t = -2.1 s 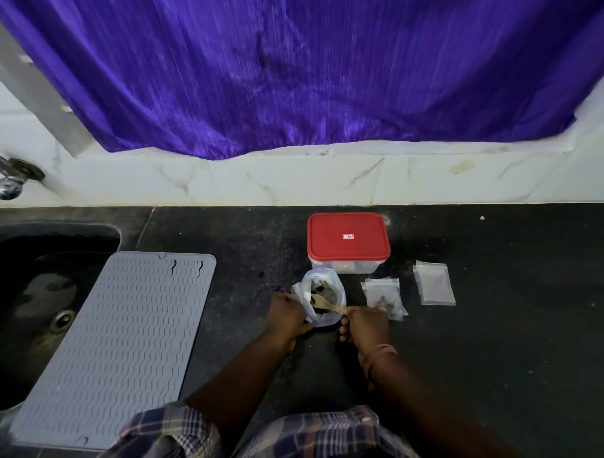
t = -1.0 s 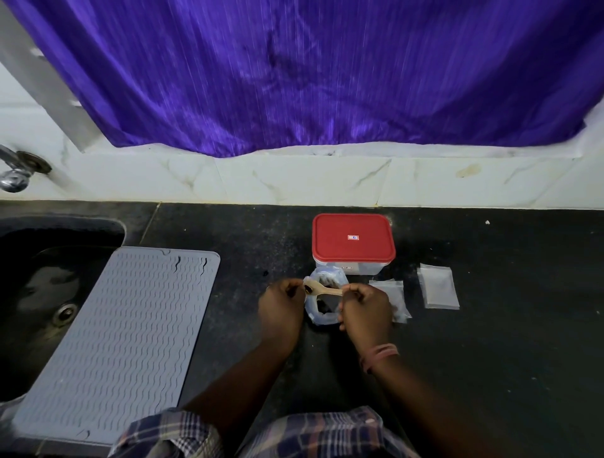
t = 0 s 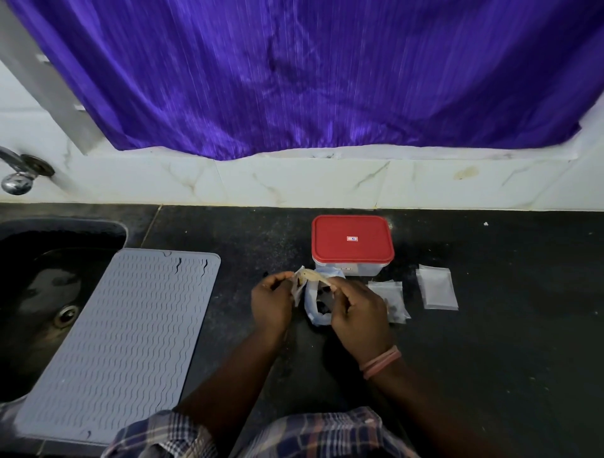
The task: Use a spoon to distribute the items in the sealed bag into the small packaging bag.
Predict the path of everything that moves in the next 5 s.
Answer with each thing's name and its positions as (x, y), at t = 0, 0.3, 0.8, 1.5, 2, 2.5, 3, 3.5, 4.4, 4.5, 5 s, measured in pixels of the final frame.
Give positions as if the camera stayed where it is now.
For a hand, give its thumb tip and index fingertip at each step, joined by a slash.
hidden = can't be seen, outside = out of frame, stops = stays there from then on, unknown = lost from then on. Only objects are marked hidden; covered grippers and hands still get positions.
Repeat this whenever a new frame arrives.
small wooden spoon: (318, 278) (341, 282) (336, 296) (334, 293) (336, 296) (331, 282) (309, 280) (342, 290) (340, 301) (340, 302) (339, 308)
small clear zip bag: (298, 287) (294, 289) (289, 303) (298, 295) (297, 295) (301, 289) (301, 279) (296, 282) (306, 279) (304, 280) (316, 267)
left hand: (292, 281)/(297, 278) (273, 279)/(283, 275) (273, 288)/(283, 288) (294, 288)/(300, 295) (293, 286)/(297, 290) (296, 285)/(298, 285) (295, 288)/(297, 284) (284, 280)/(286, 276) (298, 264)/(302, 263) (294, 257)/(292, 255) (310, 252)/(315, 253)
right hand: (340, 293)/(328, 277) (360, 287)/(353, 281) (347, 300)/(343, 300) (347, 299)/(342, 295) (358, 307)/(349, 302) (357, 295)/(350, 289) (325, 302)/(315, 290) (361, 294)/(354, 291) (318, 272)/(307, 269) (322, 268)/(312, 266) (336, 255)/(331, 251)

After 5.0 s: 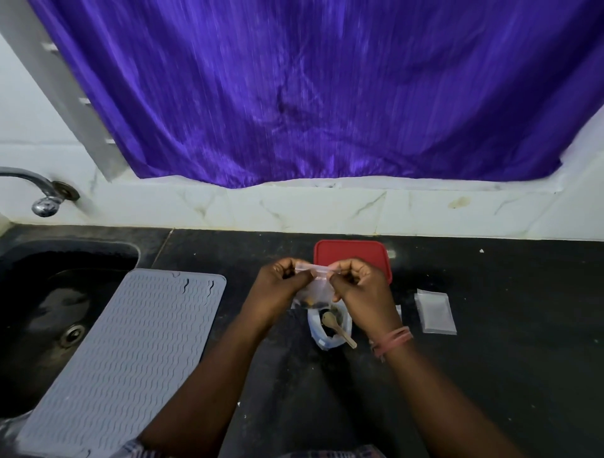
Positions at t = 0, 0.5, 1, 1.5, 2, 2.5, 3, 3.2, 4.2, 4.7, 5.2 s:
small clear zip bag: (316, 286) (325, 289) (323, 285) (325, 284) (332, 282) (366, 293) (400, 326) (408, 329) (407, 334) stops
small clear zip bag: (435, 312) (435, 312) (435, 312) (435, 312) (435, 312) (435, 312) (435, 312) (435, 312) (434, 311) (421, 301) (343, 319)
left hand: (311, 272)/(315, 273) (329, 273)/(332, 277) (320, 273)/(327, 275) (318, 267)/(324, 270) (320, 268)/(325, 270) (376, 307)/(378, 302) (411, 349)/(399, 337) (408, 348)/(403, 346) (424, 349)/(424, 343) (421, 315)/(421, 322) (334, 311)/(337, 311)
right hand: (335, 275)/(330, 271) (336, 277)/(330, 278) (338, 272)/(335, 278) (335, 265)/(332, 264) (341, 267)/(337, 270) (387, 278)/(378, 285) (416, 348)/(419, 347) (419, 350)/(422, 348) (450, 348)/(444, 341) (424, 334)/(424, 331) (359, 342)/(353, 333)

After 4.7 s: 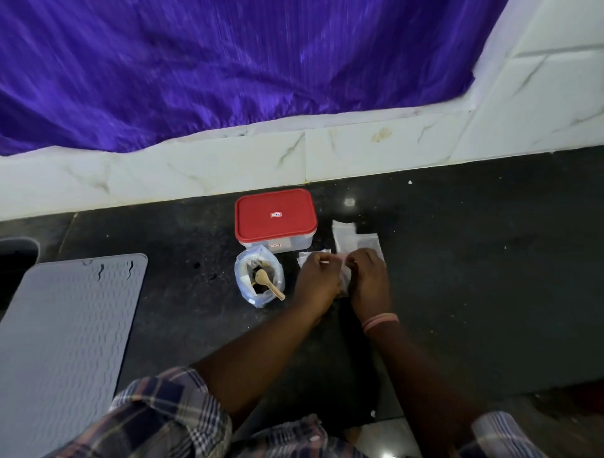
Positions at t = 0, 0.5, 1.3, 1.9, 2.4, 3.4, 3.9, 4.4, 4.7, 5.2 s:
small clear zip bag: (345, 241) (266, 274) (248, 278) (257, 272) (218, 269) (247, 314) (257, 306) (253, 308) (252, 309) (233, 298)
left hand: (340, 255)/(342, 261) (252, 268)/(255, 267) (246, 274)/(250, 276) (245, 278)/(250, 261) (189, 270)/(200, 250) (224, 299)/(227, 306) (244, 294)/(242, 301) (237, 294)/(240, 298) (237, 298)/(239, 299) (212, 291)/(220, 290)
right hand: (348, 272)/(347, 269) (283, 293)/(276, 285) (248, 280)/(242, 279) (266, 267)/(259, 263) (267, 278)/(283, 273) (264, 280)/(269, 282) (267, 284)/(267, 287) (279, 285)/(273, 288) (283, 287)/(275, 289) (288, 274)/(281, 279)

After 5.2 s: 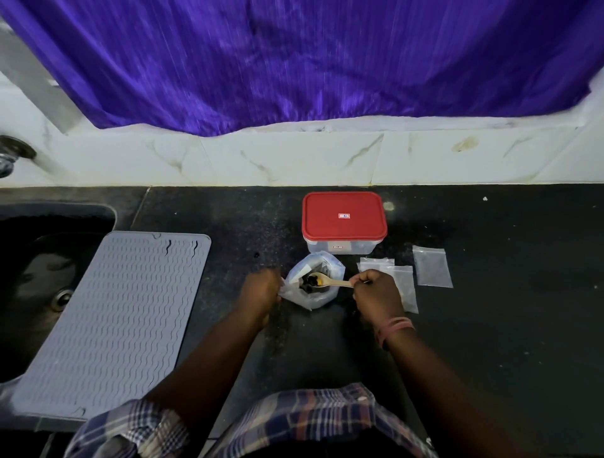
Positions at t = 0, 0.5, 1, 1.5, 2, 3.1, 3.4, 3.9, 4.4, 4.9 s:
small wooden spoon: (333, 282) (324, 287) (333, 280) (337, 272) (320, 270) (332, 274) (327, 278) (332, 280) (333, 277) (327, 271)
small clear zip bag: (295, 295) (294, 302) (288, 294) (289, 291) (294, 295) (304, 311) (312, 312) (311, 311) (311, 312) (297, 301)
left hand: (276, 284)/(285, 285) (284, 290)/(288, 286) (279, 275)/(277, 275) (282, 273)/(278, 275) (280, 273)/(284, 273) (299, 287)/(297, 289) (306, 288)/(305, 290) (304, 289)/(304, 289) (303, 288)/(303, 291) (288, 272)/(282, 271)
right hand: (354, 280)/(347, 284) (347, 290)/(337, 289) (357, 280)/(348, 282) (368, 274)/(357, 277) (350, 266)/(341, 271) (349, 277)/(348, 277) (348, 284)/(343, 284) (352, 280)/(344, 282) (357, 278)/(349, 278) (360, 274)/(350, 274)

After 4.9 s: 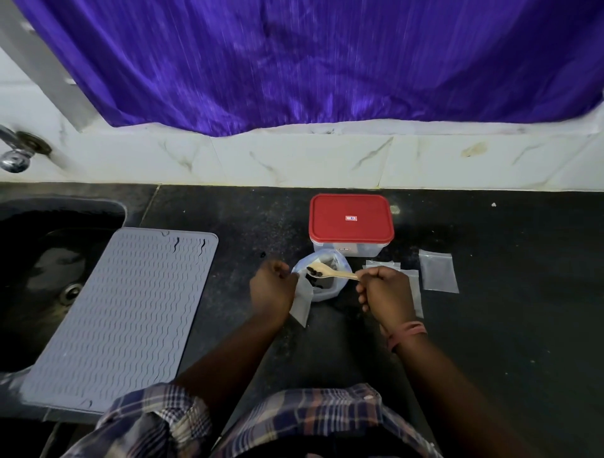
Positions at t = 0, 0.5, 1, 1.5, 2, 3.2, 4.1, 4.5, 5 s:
small wooden spoon: (333, 273) (318, 278) (335, 270) (333, 269) (332, 281) (318, 277) hidden hidden hidden
small clear zip bag: (302, 301) (308, 298) (303, 302) (316, 314) (313, 313) (305, 297) (309, 270) (316, 280) (328, 285)
left hand: (294, 272)/(288, 271) (297, 270)/(298, 273) (290, 272)/(291, 274) (310, 287)/(315, 290) (309, 283)/(311, 287) (292, 271)/(294, 276) (294, 226)/(288, 251) (307, 251)/(311, 249) (321, 261)/(327, 267)
right hand: (366, 276)/(356, 276) (337, 285)/(329, 284) (362, 275)/(356, 273) (341, 282)/(342, 288) (355, 284)/(348, 285) (343, 282)/(329, 275) (315, 250)/(312, 245) (324, 252)/(321, 249) (336, 262)/(330, 266)

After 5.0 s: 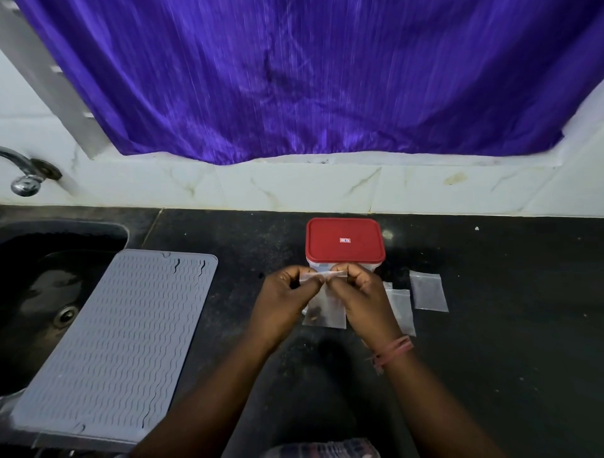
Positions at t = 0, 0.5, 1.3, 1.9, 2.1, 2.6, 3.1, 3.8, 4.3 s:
small clear zip bag: (325, 300) (325, 286) (366, 293) (404, 320) (411, 316) (409, 323) stops
small clear zip bag: (428, 292) (428, 292) (428, 292) (428, 292) (428, 292) (427, 285) (430, 282) (372, 297) (352, 285)
left hand: (318, 278)/(323, 284) (308, 266)/(313, 273) (367, 308)/(360, 306) (403, 322)/(395, 324) (408, 316)/(399, 320) (403, 327)/(397, 326) (406, 321)/(408, 321) (358, 301)/(361, 294) (351, 305)/(351, 296)
right hand: (332, 279)/(326, 283) (338, 265)/(333, 269) (382, 278)/(379, 278) (409, 332)/(413, 333) (413, 329)/(417, 330) (425, 315)/(428, 312) (443, 309)/(440, 309) (391, 306)/(388, 306) (358, 293)/(353, 292)

